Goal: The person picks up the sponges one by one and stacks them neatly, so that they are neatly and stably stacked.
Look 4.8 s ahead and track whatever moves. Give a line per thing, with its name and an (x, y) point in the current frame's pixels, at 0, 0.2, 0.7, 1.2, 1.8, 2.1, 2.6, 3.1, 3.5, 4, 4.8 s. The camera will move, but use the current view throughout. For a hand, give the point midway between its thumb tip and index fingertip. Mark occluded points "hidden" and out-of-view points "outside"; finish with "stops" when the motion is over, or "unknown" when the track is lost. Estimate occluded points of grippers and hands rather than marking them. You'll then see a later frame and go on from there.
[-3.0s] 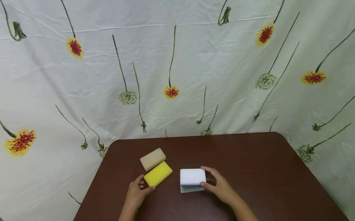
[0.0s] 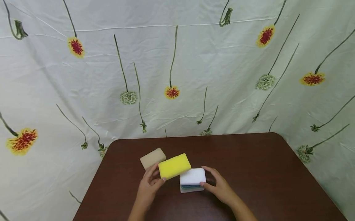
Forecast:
yellow sponge: (175, 166) (179, 168) (188, 169) (191, 172) (192, 173) (192, 175) stops
left hand: (156, 169) (160, 169) (169, 170) (172, 171) (173, 172) (173, 174) (174, 174) (174, 175) (175, 175) (166, 168) (146, 163)

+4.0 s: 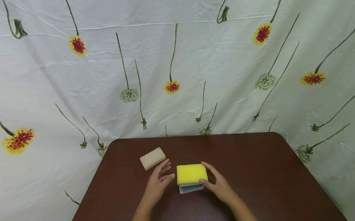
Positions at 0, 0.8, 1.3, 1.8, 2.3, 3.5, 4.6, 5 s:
beige sponge: (153, 158) (153, 158) (153, 158) (153, 158) (153, 158) (153, 158) (158, 158) (161, 156)
left hand: (165, 166) (146, 161) (137, 162) (136, 163) (137, 163) (138, 162) (143, 161) (145, 159)

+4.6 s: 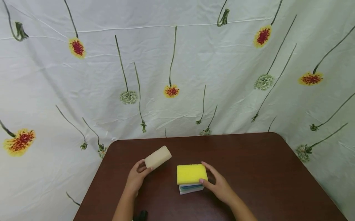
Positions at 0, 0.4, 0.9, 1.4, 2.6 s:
beige sponge: (158, 158) (161, 156) (169, 158) (181, 163) (192, 170)
left hand: (143, 162) (145, 159) (152, 160) (164, 164) (174, 169)

